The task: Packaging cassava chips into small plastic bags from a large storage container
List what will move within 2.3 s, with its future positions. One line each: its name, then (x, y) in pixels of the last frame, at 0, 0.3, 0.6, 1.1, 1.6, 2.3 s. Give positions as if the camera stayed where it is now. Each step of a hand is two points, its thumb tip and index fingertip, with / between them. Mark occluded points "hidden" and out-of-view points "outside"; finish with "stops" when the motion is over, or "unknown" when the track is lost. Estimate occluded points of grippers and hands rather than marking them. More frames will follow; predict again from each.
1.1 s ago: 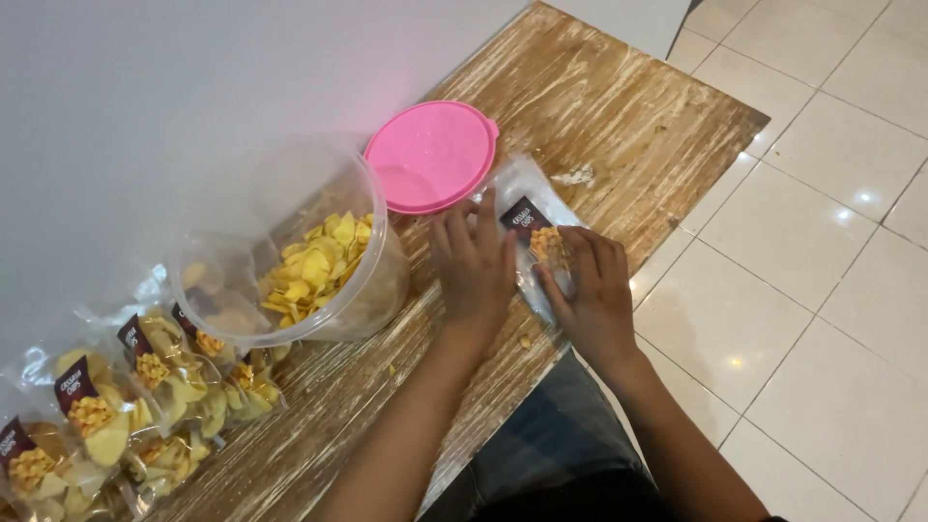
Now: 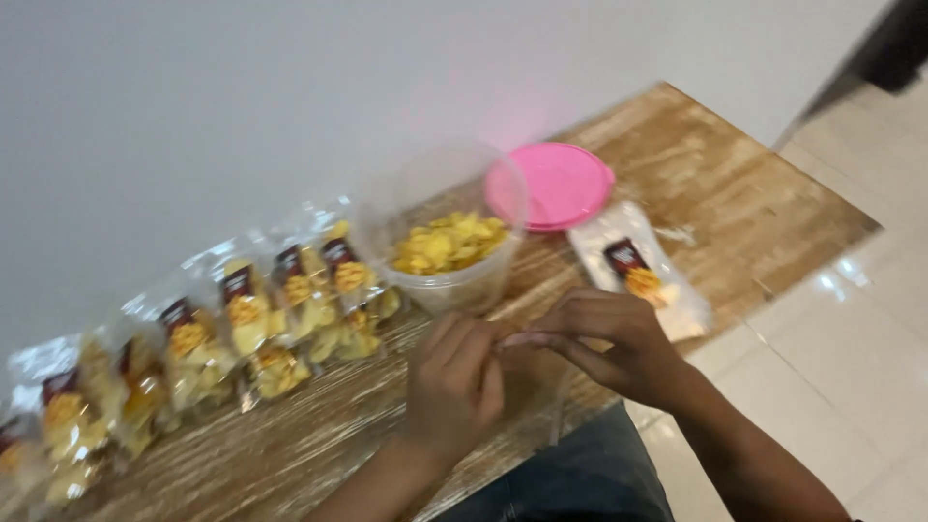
empty clear plastic bag: (528, 380) (404, 362) (380, 352) (394, 344) (395, 344) (381, 346)
left hand: (486, 346)/(504, 340) (401, 376)/(407, 394) (381, 365)/(401, 375) (396, 364)/(419, 371) stops
right hand: (536, 345)/(525, 337) (399, 349)/(392, 340) (392, 373)/(373, 358) (404, 372)/(389, 349) (406, 370)/(389, 352) (404, 371)/(388, 358)

